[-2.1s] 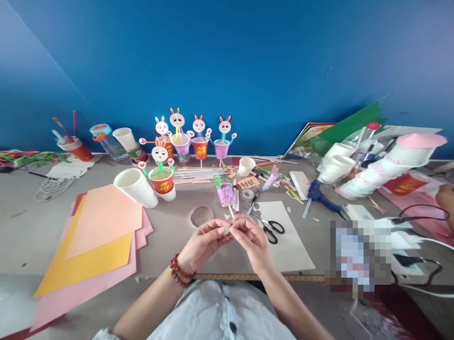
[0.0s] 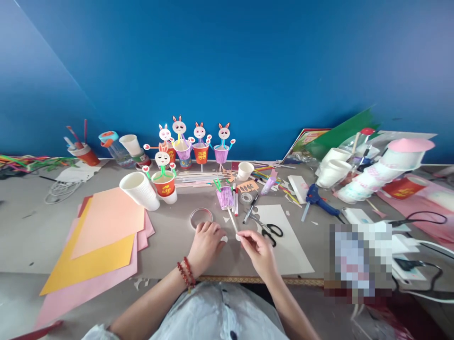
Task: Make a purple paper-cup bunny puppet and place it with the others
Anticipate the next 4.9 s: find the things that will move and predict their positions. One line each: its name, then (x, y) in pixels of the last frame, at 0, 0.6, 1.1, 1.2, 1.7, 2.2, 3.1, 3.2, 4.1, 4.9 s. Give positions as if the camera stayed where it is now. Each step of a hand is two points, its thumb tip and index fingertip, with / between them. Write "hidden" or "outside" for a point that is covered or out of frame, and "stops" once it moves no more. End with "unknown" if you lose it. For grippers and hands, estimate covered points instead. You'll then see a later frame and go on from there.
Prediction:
purple paper-cup bunny puppet with green arms: (226, 198) (226, 198) (226, 198) (225, 196) (223, 193) (231, 203) (216, 212) (214, 212) (193, 216) (197, 219)
small round paper paw cutout: (238, 237) (236, 228) (236, 221) (233, 222) (226, 221) (224, 226) (221, 238) (218, 237) (223, 224) (225, 198)
left hand: (223, 240)/(226, 236) (222, 222)/(222, 225) (221, 225)/(225, 229) (222, 225)/(225, 227) (212, 206)/(210, 197) (218, 212)/(210, 199) (207, 218)/(210, 205) (207, 219)/(210, 206) (186, 218)/(188, 209) (192, 223)/(190, 213)
right hand: (241, 236)/(238, 236) (238, 226)/(235, 229) (238, 222)/(232, 216) (236, 222)/(229, 218) (228, 220)/(223, 220) (224, 230)/(218, 231) (222, 235)/(218, 234) (220, 235)/(216, 235) (225, 222)/(219, 217) (226, 197)/(221, 196)

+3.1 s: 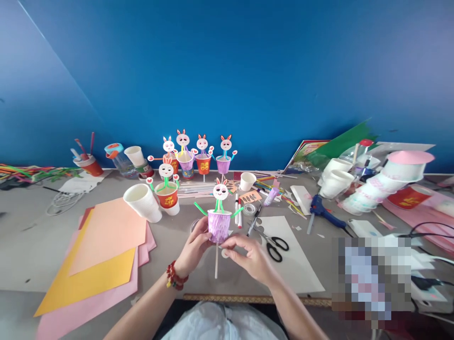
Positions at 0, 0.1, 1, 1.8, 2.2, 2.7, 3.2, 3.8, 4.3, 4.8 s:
purple paper-cup bunny puppet with green arms: (219, 226) (218, 226) (196, 229) (199, 232) (203, 230) (202, 228) (206, 228) (203, 229) (212, 230) (214, 228)
small round paper paw cutout: (225, 253) (222, 252) (226, 238) (228, 210) (225, 222) (230, 219) stops
left hand: (210, 232)/(213, 218) (210, 232)/(213, 218) (189, 232)/(190, 222) (194, 237)/(192, 226) (196, 236)/(190, 219) (196, 233)/(191, 216) (203, 234)/(191, 217) (200, 234)/(189, 214) (209, 235)/(212, 219) (208, 237)/(211, 223)
right hand: (226, 250)/(222, 248) (224, 250)/(220, 250) (228, 235)/(222, 230) (229, 209)/(223, 208) (227, 222)/(222, 218) (232, 218)/(229, 219) stops

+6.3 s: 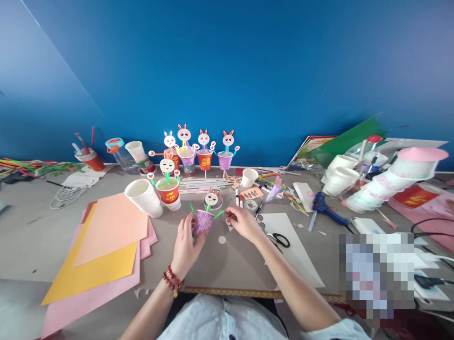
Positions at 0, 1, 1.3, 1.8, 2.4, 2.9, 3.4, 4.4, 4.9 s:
purple paper-cup bunny puppet with green arms: (204, 222) (209, 218) (207, 213) (210, 209) (216, 217) (219, 217) (206, 214) (231, 225) (237, 229)
thin roll of double-sided tape: (214, 200) (214, 200) (214, 200) (214, 200) (214, 200) (214, 200) (214, 200) (206, 198) (202, 198)
black-handled scissors: (275, 239) (275, 239) (273, 239) (279, 246) (294, 240) (286, 233) (282, 234) (282, 239) (271, 239)
left hand: (202, 231)/(196, 213) (219, 242)/(226, 241) (219, 237)/(223, 233) (223, 222)/(224, 220) (213, 227)/(221, 221) (217, 226)/(224, 221) (227, 219)/(227, 219) (235, 216)/(233, 210) (208, 207)/(213, 204)
right hand: (231, 219)/(224, 215) (249, 213)/(244, 211) (274, 237)/(274, 235) (288, 253)/(290, 254) (295, 245)/(291, 241) (291, 240)/(280, 238) (277, 242)/(273, 239) (276, 246)/(272, 244) (265, 245)/(266, 245)

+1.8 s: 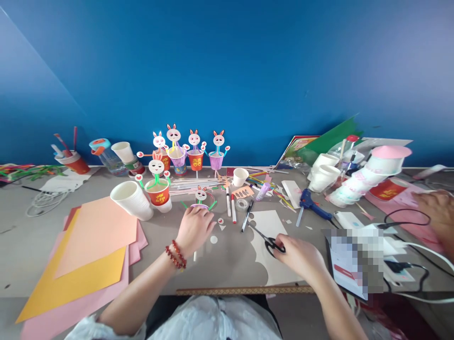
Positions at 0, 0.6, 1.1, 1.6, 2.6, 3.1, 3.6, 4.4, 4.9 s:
purple paper-cup bunny puppet with green arms: (199, 210) (205, 217) (208, 217) (195, 214) (220, 224) (225, 227) stops
thin roll of double-sided tape: (204, 199) (204, 199) (204, 199) (204, 199) (197, 198) (193, 198) (196, 193) (203, 220) (203, 223)
black-handled scissors: (268, 242) (282, 236) (274, 229) (271, 230) (271, 235) (260, 235) (253, 229) (219, 221) (219, 222)
left hand: (214, 222)/(215, 220) (205, 227)/(212, 221) (208, 226)/(215, 220) (218, 219)/(218, 218) (226, 215)/(224, 210) (200, 207)/(204, 204) (196, 204)/(197, 204) (208, 234)/(211, 233) (206, 235)/(208, 237)
right hand: (277, 249)/(278, 249) (282, 240)/(279, 236) (278, 236)/(268, 234) (266, 238)/(262, 236) (265, 242)/(262, 240) (255, 242)/(255, 241) (244, 234)/(250, 231) (219, 229)/(222, 220) (217, 230)/(224, 222)

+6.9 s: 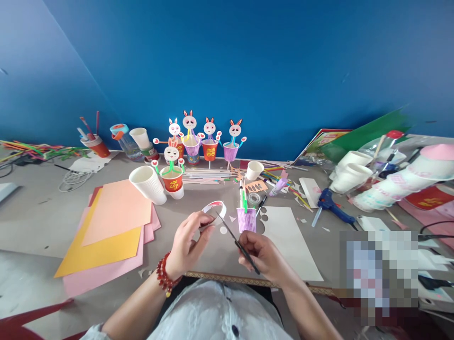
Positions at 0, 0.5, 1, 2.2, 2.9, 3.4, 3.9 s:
purple paper-cup bunny puppet with green arms: (247, 220) (260, 220) (313, 237) stops
thin roll of double-sided tape: (214, 213) (214, 212) (213, 212) (212, 217) (214, 219) (213, 219) (274, 203)
black-handled scissors: (239, 246) (240, 242) (237, 240) (244, 237) (236, 242) (237, 239) (292, 236)
left hand: (209, 227)/(213, 226) (211, 224)/(214, 224) (210, 225)/(213, 223) (210, 224)/(217, 218) (212, 225)/(217, 219) (212, 225)/(218, 219) (273, 213)/(284, 208)
right hand: (234, 256)/(245, 253) (232, 252)/(246, 249) (234, 252)/(245, 247) (236, 247)/(250, 245) (232, 252)/(246, 249) (236, 244)/(247, 245) (280, 237)/(289, 237)

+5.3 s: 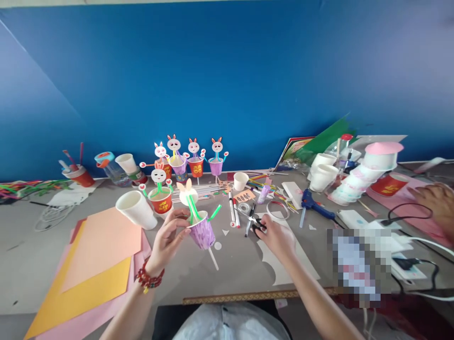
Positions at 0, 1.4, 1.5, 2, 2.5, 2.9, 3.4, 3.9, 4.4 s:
purple paper-cup bunny puppet with green arms: (202, 232) (216, 234) (214, 240) (212, 257) (218, 268) (221, 266) (219, 261) (219, 254) (213, 249)
left hand: (188, 227)/(190, 229) (209, 244)/(207, 221) (209, 240)/(205, 220) (204, 247)/(207, 230) (216, 256)/(219, 238) (219, 252)/(221, 237) (216, 239)/(220, 236) (219, 223)/(215, 221) (216, 219)/(213, 218)
right hand: (258, 228)/(262, 225) (205, 245)/(220, 210) (206, 249)/(221, 214) (223, 258)/(225, 225) (217, 228)/(217, 225) (216, 224)/(220, 226) (216, 222)/(220, 224) (217, 219)/(217, 218) (218, 213)/(219, 214)

